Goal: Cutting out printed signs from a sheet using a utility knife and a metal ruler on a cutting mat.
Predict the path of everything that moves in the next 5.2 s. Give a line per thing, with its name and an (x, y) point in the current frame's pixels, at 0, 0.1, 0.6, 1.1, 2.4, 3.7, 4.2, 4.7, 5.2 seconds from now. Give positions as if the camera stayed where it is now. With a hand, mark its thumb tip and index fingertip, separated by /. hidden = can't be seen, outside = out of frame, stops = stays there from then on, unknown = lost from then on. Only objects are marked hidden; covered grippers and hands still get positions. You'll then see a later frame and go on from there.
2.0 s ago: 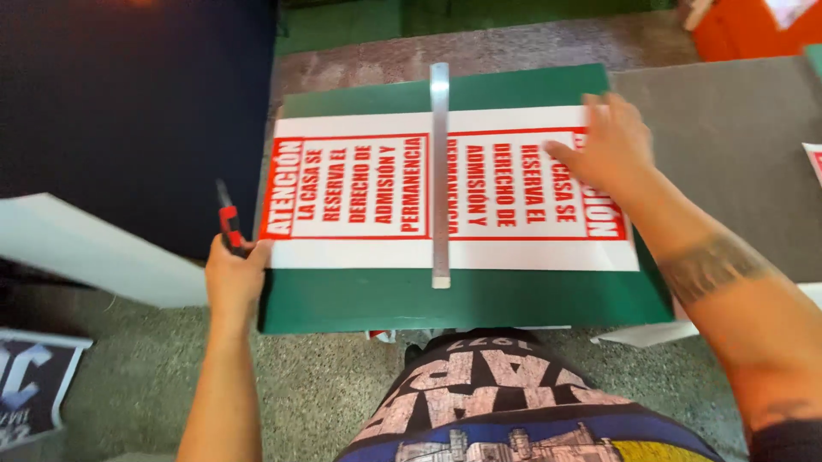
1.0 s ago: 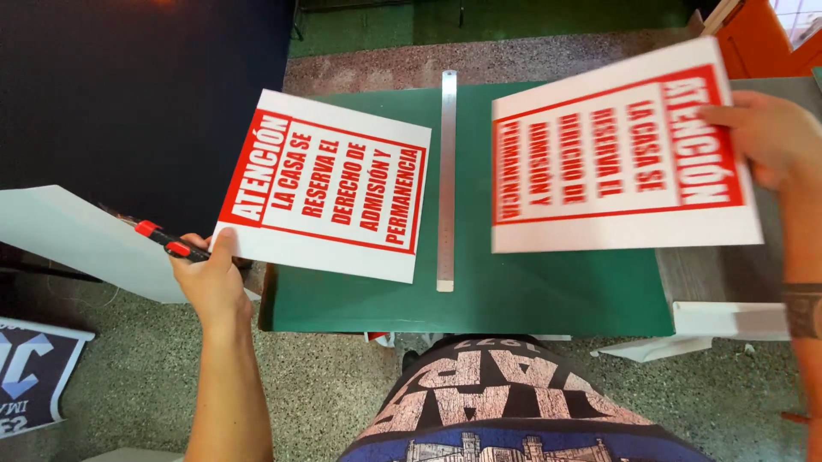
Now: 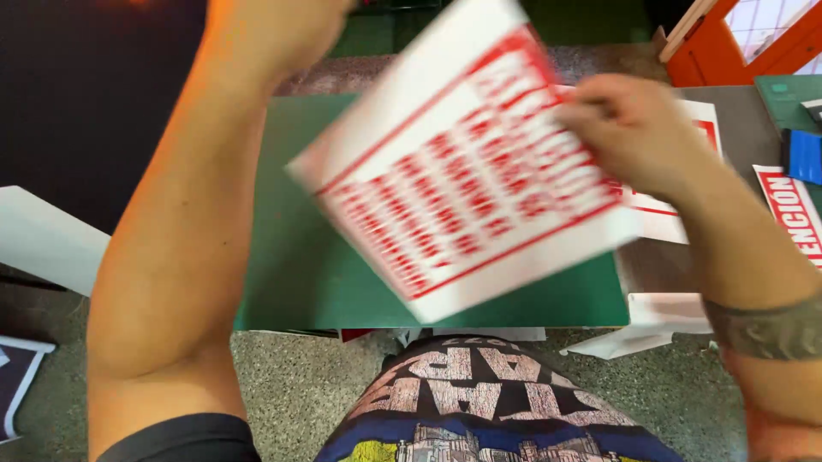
red and white ATENCIÓN sign: (469, 173) (548, 171) (500, 193) (447, 211) (415, 197) stops
metal ruler: (407, 186) (407, 186) (315, 158) (300, 162) (312, 183) stops
red and black utility knife: (176, 170) (204, 171) (314, 174) (243, 187) (318, 284) (328, 301) stops
left hand: (342, 36)/(345, 30) (294, 41)/(266, 31) (309, 216)/(295, 201) (277, 218)/(233, 214) (309, 294)/(301, 283) (315, 295)/(304, 289) stops
right hand: (563, 111)/(561, 120) (637, 116)/(637, 117) (578, 172)/(573, 178) (500, 197)/(533, 184) (329, 178)/(340, 144) (326, 180)/(330, 141) stops

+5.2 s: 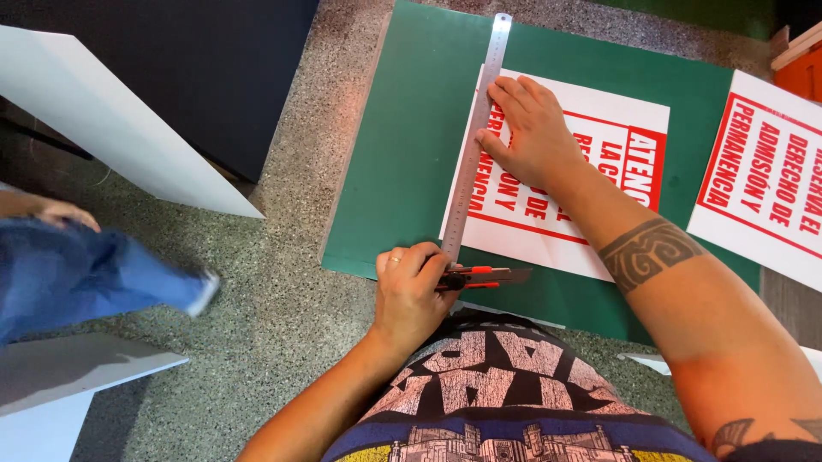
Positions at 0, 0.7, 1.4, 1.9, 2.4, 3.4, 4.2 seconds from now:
metal ruler: (474, 141) (475, 142) (478, 142) (478, 140) (488, 137) (499, 128) (488, 116)
red and black utility knife: (475, 277) (476, 279) (477, 279) (417, 166) (474, 81) (490, 95) (461, 191)
left hand: (459, 269)/(448, 264) (457, 269)/(448, 267) (457, 270)/(448, 269) (430, 195)/(410, 170) (476, 106)/(474, 68) (491, 125)/(483, 92) (463, 230)/(451, 188)
right hand: (479, 132)/(492, 86) (480, 134)/(492, 86) (470, 166)/(489, 87) (464, 198)/(482, 110) (467, 199)/(484, 110) (476, 181)/(486, 107) (456, 208)/(478, 97)

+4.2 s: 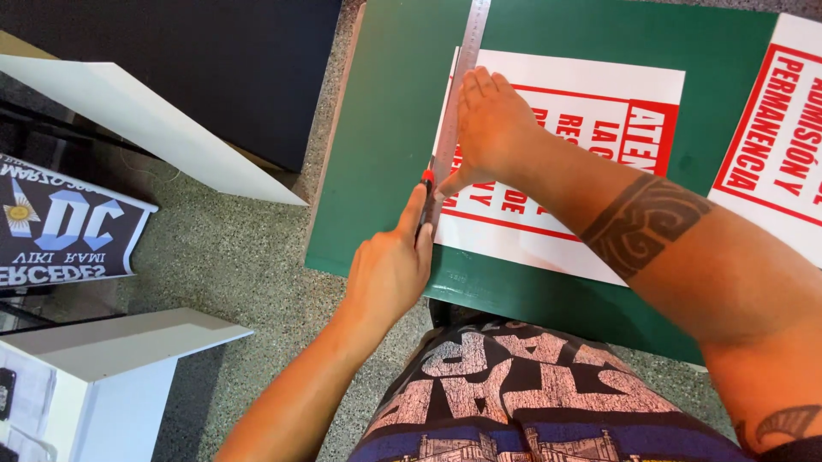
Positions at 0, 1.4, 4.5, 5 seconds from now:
metal ruler: (452, 109) (457, 152) stops
red and black utility knife: (426, 190) (280, 294) outside outside
left hand: (427, 231)/(419, 187) (295, 316)/(268, 277) outside outside
right hand: (436, 203)/(457, 84) (373, 321)/(359, 287) outside outside

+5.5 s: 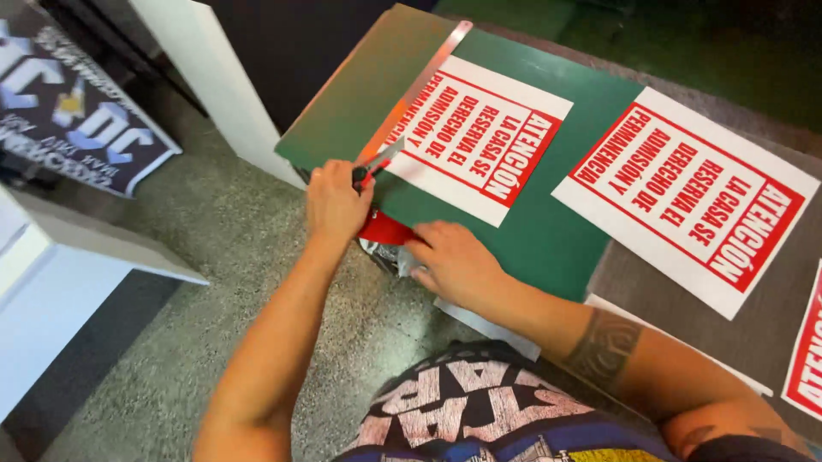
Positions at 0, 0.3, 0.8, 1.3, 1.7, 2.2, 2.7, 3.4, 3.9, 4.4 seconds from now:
red and white ATENCIÓN sign: (475, 137) (451, 114) (427, 171) (432, 132) (428, 118) (427, 115) (435, 114) stops
metal ruler: (411, 96) (393, 61) (363, 47) (357, 58) (370, 53) (386, 71) stops
red and black utility knife: (372, 167) (354, 129) (305, 80) (308, 131) (340, 141) (358, 139) (349, 165) stops
left hand: (370, 182)/(352, 176) (336, 138)/(326, 133) (301, 102)/(298, 95) (324, 134)/(320, 134) (347, 146)/(340, 141) (344, 143)/(354, 117) (342, 158)/(342, 145) (340, 160)/(338, 145) stops
right hand: (413, 275)/(412, 248) (402, 240)/(397, 185) (407, 237)/(400, 235) (487, 149)/(479, 145) (396, 167)/(411, 125) (413, 77)/(421, 53) (416, 79)/(429, 54) (419, 78)/(440, 57) (410, 84)/(433, 62) (408, 81)/(434, 59)

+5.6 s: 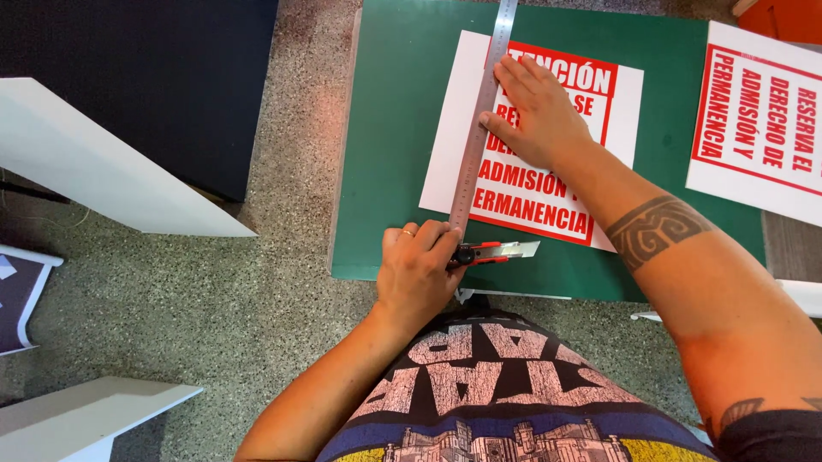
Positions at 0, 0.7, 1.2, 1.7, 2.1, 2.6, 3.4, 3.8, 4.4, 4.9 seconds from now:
metal ruler: (480, 122) (482, 121) (480, 124) (483, 121) (489, 117) (490, 117) (487, 120) (483, 123) (492, 118) (496, 116)
red and black utility knife: (485, 253) (486, 254) (488, 253) (490, 252) (490, 251) (490, 251) (487, 249) (472, 68) (503, 49) (507, 51)
left hand: (461, 261)/(459, 234) (459, 258)/(459, 237) (462, 258)/(460, 238) (465, 257)/(462, 235) (464, 256)/(466, 231) (467, 252)/(465, 232) (470, 256)/(467, 233) (471, 103)/(460, 65) (508, 71)/(501, 47) (511, 83)/(505, 62)
right hand: (482, 114)/(498, 66) (483, 115)/(499, 66) (482, 116)/(499, 67) (473, 161)/(500, 91) (475, 187)/(497, 76) (478, 186)/(499, 77) (472, 187)/(490, 78) (470, 186)/(492, 90) (469, 191)/(492, 75) (476, 189)/(494, 87)

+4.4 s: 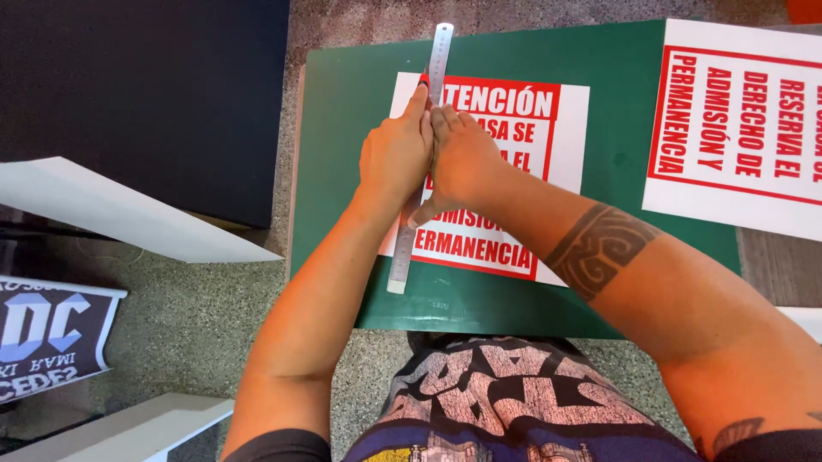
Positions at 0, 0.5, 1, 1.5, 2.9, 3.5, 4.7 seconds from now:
metal ruler: (428, 157) (428, 155) (425, 151) (423, 151) (416, 159) (414, 170) (455, 103)
red and black utility knife: (423, 92) (422, 97) (416, 114) (410, 145) (383, 305) (332, 165) (338, 224)
wide white offcut strip: hidden hidden hidden hidden (390, 164) (390, 164) (412, 161)
left hand: (426, 115)/(424, 88) (426, 128)/(426, 104) (420, 146)/(420, 122) (416, 179)/(413, 151) (393, 354)/(386, 306) (350, 198)/(345, 187) (409, 220)/(380, 234)
right hand: (411, 230)/(425, 113) (410, 231)/(426, 126) (434, 199)/(424, 128) (424, 202)/(422, 120) (411, 226)/(425, 122) (402, 229)/(427, 127) (448, 277)/(443, 264)

